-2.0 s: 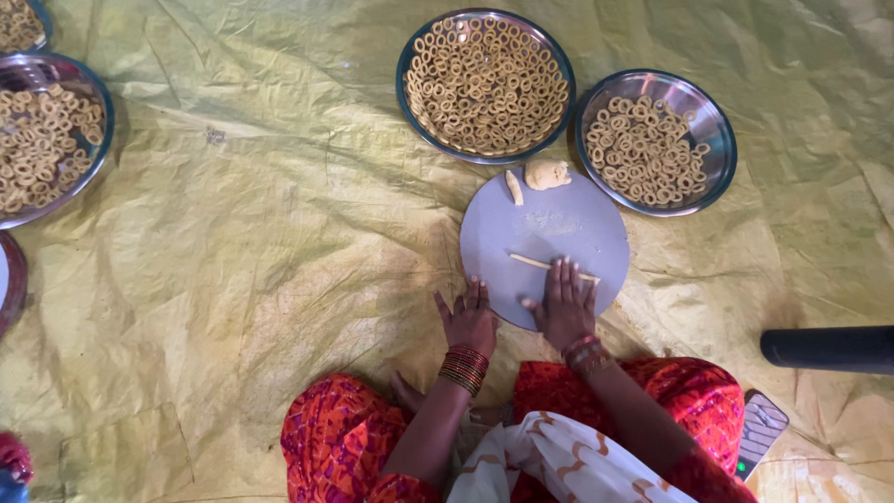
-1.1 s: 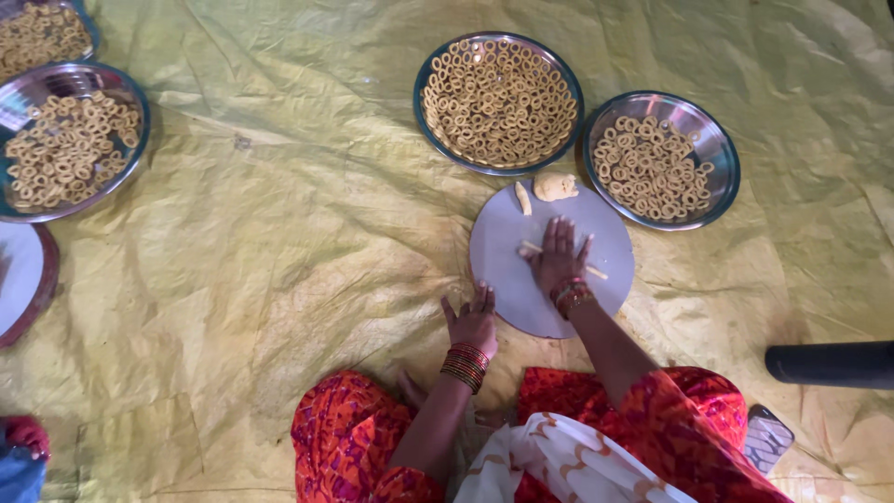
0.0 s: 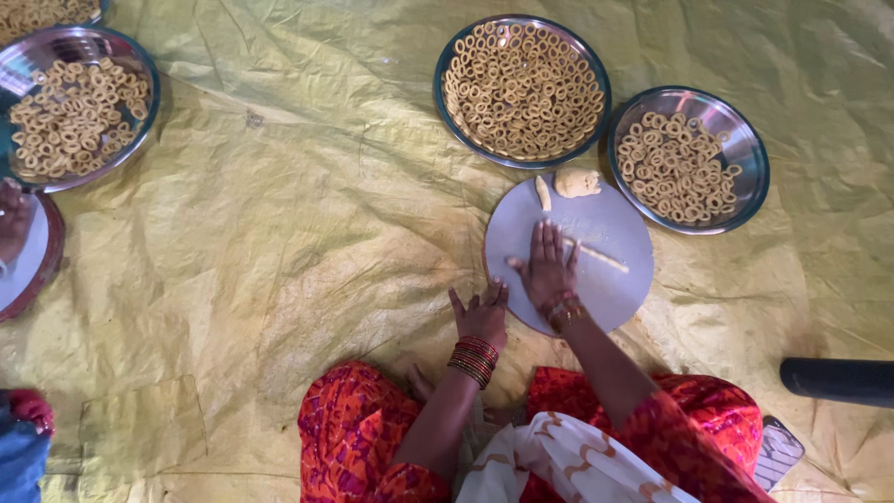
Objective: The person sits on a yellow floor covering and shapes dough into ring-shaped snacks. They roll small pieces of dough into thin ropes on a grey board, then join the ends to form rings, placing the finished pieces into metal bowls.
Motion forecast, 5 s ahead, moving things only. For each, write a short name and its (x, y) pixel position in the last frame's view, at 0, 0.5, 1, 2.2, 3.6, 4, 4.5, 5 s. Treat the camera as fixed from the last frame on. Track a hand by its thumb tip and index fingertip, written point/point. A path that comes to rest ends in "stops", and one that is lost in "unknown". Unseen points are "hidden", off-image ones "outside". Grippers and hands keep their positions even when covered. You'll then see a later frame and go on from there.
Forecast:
thin dough rope: (583, 249) (572, 277) (569, 279) (577, 249) (573, 262) (580, 239) (581, 245) (573, 271)
left hand: (493, 319)/(503, 285) (497, 317)/(503, 286) (504, 320)/(499, 285) (503, 313)/(500, 279) (505, 288)/(496, 277) (504, 290)/(498, 286) (506, 287)/(500, 281) (506, 284)/(495, 268)
right hand: (511, 256)/(540, 224) (523, 288)/(553, 253) (520, 292)/(553, 256) (541, 258)/(581, 227) (570, 297)/(604, 259) (585, 247)/(625, 217) (588, 265)/(625, 232) (588, 331)/(621, 286)

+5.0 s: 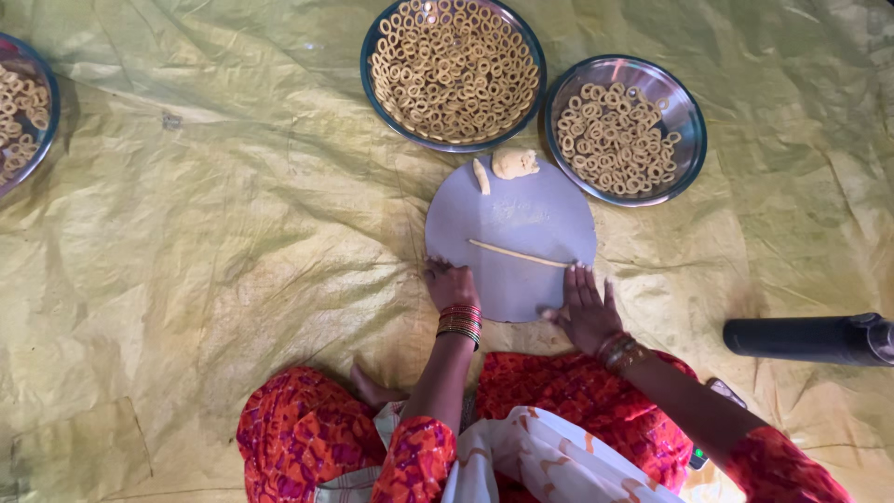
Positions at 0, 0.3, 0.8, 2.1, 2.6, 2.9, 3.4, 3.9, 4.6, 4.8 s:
thin dough rope: (527, 256) (537, 222) (540, 216) (536, 223) (534, 244) (532, 250) (529, 233) (526, 255) (527, 228) (524, 242)
left hand: (461, 274)/(450, 258) (460, 276)/(451, 265) (463, 276)/(452, 263) (459, 283)/(455, 278) (462, 274)/(452, 262) (460, 272)/(449, 258) (460, 275)/(451, 259) (463, 309)/(458, 262) (452, 294)/(455, 267) (449, 291)/(454, 267)
right hand: (544, 314)/(574, 267) (539, 238)/(575, 201) (537, 236)/(573, 203) (523, 234)/(561, 199) (511, 259)/(545, 220) (508, 275)/(540, 235) (497, 235)/(530, 200) (481, 274)/(506, 227) (468, 229)/(498, 190) (464, 259)/(489, 218)

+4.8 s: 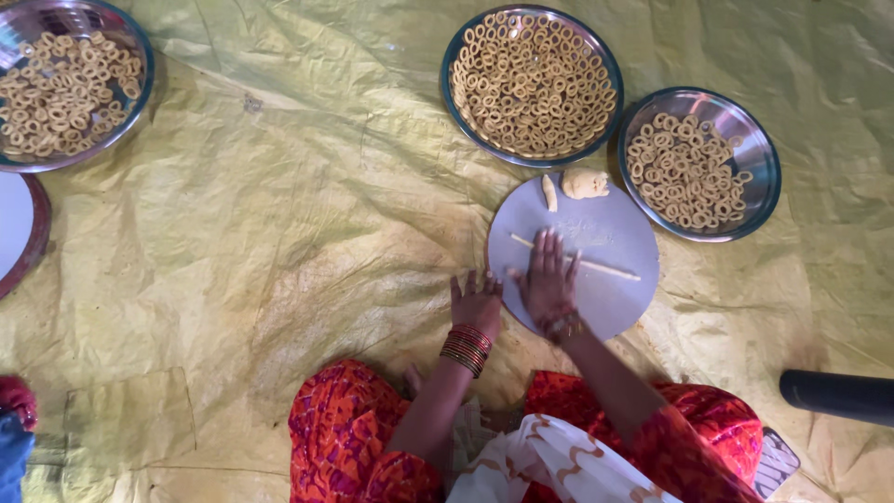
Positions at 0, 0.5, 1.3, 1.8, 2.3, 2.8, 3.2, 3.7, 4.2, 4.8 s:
thin dough rope: (576, 261) (576, 242) (576, 257) (578, 250) (580, 247) (569, 266) (569, 282) (573, 269) (581, 248) (585, 239)
left hand: (493, 300)/(500, 276) (491, 310)/(499, 278) (461, 278)/(462, 262) (462, 279)/(465, 264) (468, 284)/(470, 268) (475, 288)/(474, 268) (480, 287)/(480, 268) (517, 315)/(499, 271) (513, 322)/(495, 271) (514, 328)/(494, 271)
right hand: (512, 270)/(543, 232) (510, 236)/(533, 198) (489, 281)/(522, 241) (492, 259)/(528, 222) (490, 236)/(521, 200) (499, 256)/(533, 219) (499, 297)/(536, 259) (514, 281)/(549, 246) (541, 249)/(578, 220) (564, 238)/(603, 213)

